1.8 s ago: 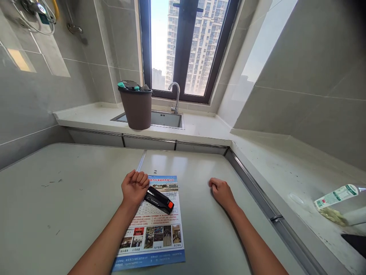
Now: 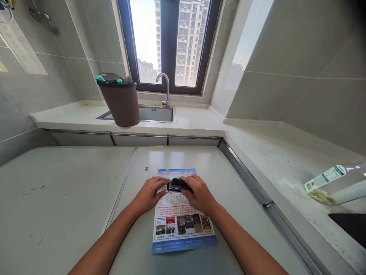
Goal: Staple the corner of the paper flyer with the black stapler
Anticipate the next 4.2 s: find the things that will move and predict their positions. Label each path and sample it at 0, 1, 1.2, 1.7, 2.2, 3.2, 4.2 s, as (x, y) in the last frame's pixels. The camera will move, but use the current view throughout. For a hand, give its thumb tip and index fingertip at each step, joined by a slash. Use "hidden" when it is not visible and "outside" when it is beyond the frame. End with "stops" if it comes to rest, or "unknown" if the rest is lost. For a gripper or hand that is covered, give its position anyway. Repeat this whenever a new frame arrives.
left hand: (165, 191)/(170, 185) (167, 195)/(170, 189) (168, 195)/(170, 189) (169, 195)/(170, 189) (164, 185)/(166, 184) (158, 178)/(163, 174) (164, 191)/(170, 186)
right hand: (184, 190)/(179, 180) (197, 181)/(191, 179) (195, 184)/(189, 183) (192, 182)/(190, 186) (181, 191)/(180, 183) (187, 183)/(176, 180) (172, 197)/(168, 192)

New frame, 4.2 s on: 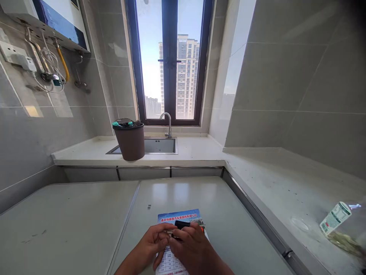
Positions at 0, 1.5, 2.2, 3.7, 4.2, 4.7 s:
left hand: (168, 238)/(175, 230) (153, 220)/(148, 234) (148, 215)/(148, 208) (165, 230)/(170, 227) (167, 232)/(171, 230) (168, 233)/(171, 231)
right hand: (177, 245)/(173, 239) (216, 204)/(213, 206) (217, 202)/(217, 203) (190, 240)/(184, 224) stops

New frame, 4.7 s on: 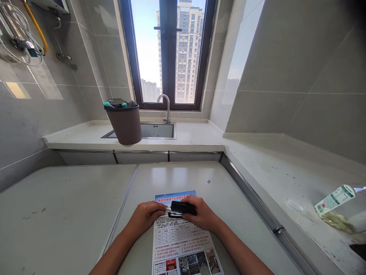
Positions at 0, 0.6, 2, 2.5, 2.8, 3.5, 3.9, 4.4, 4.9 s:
black stapler with orange button: (183, 209) (183, 209) (187, 207) (175, 221) (178, 214) (206, 187) (200, 192) (193, 203) (192, 204)
blue and white paper flyer: (182, 238) (182, 238) (182, 238) (182, 238) (182, 238) (173, 240) (163, 236) stops
left hand: (164, 212)/(167, 210) (163, 212)/(167, 210) (162, 212)/(165, 211) (167, 224)/(163, 215) (163, 211)/(161, 210) (153, 195)/(153, 198) (145, 191)/(144, 194) stops
right hand: (184, 218)/(180, 205) (184, 218)/(180, 205) (189, 213)/(185, 202) (174, 232)/(170, 218) (178, 219)/(176, 209) (204, 186)/(207, 183) (203, 193)/(197, 183) (190, 198)/(187, 198) (188, 200)/(184, 198)

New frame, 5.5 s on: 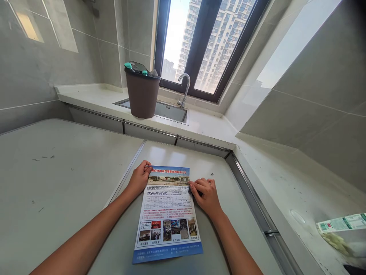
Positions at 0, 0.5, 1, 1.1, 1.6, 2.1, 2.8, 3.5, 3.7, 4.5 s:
black stapler with orange button: (196, 191) (193, 191) (197, 189) (199, 186) (205, 182) (179, 191) (208, 194) (212, 198) stops
blue and white paper flyer: (168, 210) (168, 211) (168, 211) (169, 211) (173, 214) (173, 216) (207, 218) stops
left hand: (153, 167)/(151, 169) (154, 167)/(152, 170) (155, 167)/(152, 170) (155, 167)/(152, 170) (159, 171)/(156, 172) (161, 174)/(159, 175) (158, 168)/(154, 175) (160, 171)/(148, 179) stops
right hand: (192, 185)/(187, 184) (189, 186)/(186, 188) (195, 188)/(191, 179) (199, 187)/(195, 177) (210, 186)/(207, 174) (181, 194)/(180, 178) (209, 195)/(205, 189) (220, 178)/(222, 187) (217, 178)/(219, 183) (211, 181)/(209, 177)

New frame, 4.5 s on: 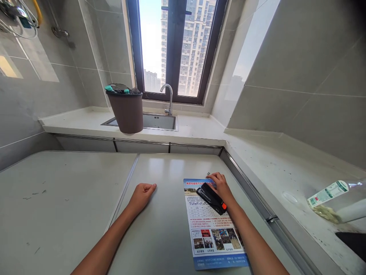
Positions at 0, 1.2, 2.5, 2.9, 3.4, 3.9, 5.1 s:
black stapler with orange button: (212, 198) (212, 198) (212, 198) (212, 198) (212, 198) (159, 200) (178, 194)
left hand: (157, 185)/(145, 192) (153, 181)/(143, 192) (121, 175)/(116, 189) (119, 175)/(115, 189) (120, 175)/(116, 189) (124, 174)/(119, 189) (166, 203)/(169, 193)
right hand: (208, 182)/(206, 178) (206, 182)/(201, 177) (152, 182)/(145, 175) (199, 183)/(200, 190) (200, 185)/(204, 194) (162, 207)/(162, 202) (182, 196)/(179, 189)

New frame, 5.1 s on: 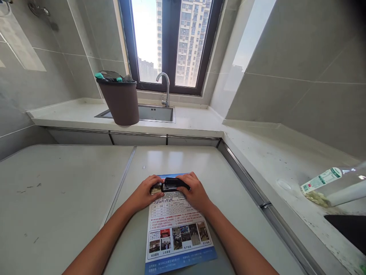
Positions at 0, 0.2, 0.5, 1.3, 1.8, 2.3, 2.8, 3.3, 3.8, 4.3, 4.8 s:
left hand: (163, 193)/(166, 183) (162, 193)/(165, 186) (163, 194)/(165, 188) (164, 194)/(165, 189) (164, 193)/(165, 189) (158, 178)/(161, 173) (155, 179)/(160, 179) (153, 178)/(157, 175) (152, 174)/(156, 174) (161, 189)/(163, 188) (158, 189)/(157, 193)
right hand: (179, 186)/(175, 179) (179, 187)/(174, 180) (181, 184)/(179, 175) (192, 177)/(197, 187) (177, 189)/(178, 181) (185, 185)/(178, 181) (175, 196)/(169, 195) (186, 185)/(176, 183) (184, 185)/(182, 178) (180, 186)/(179, 176) (172, 195)/(165, 195)

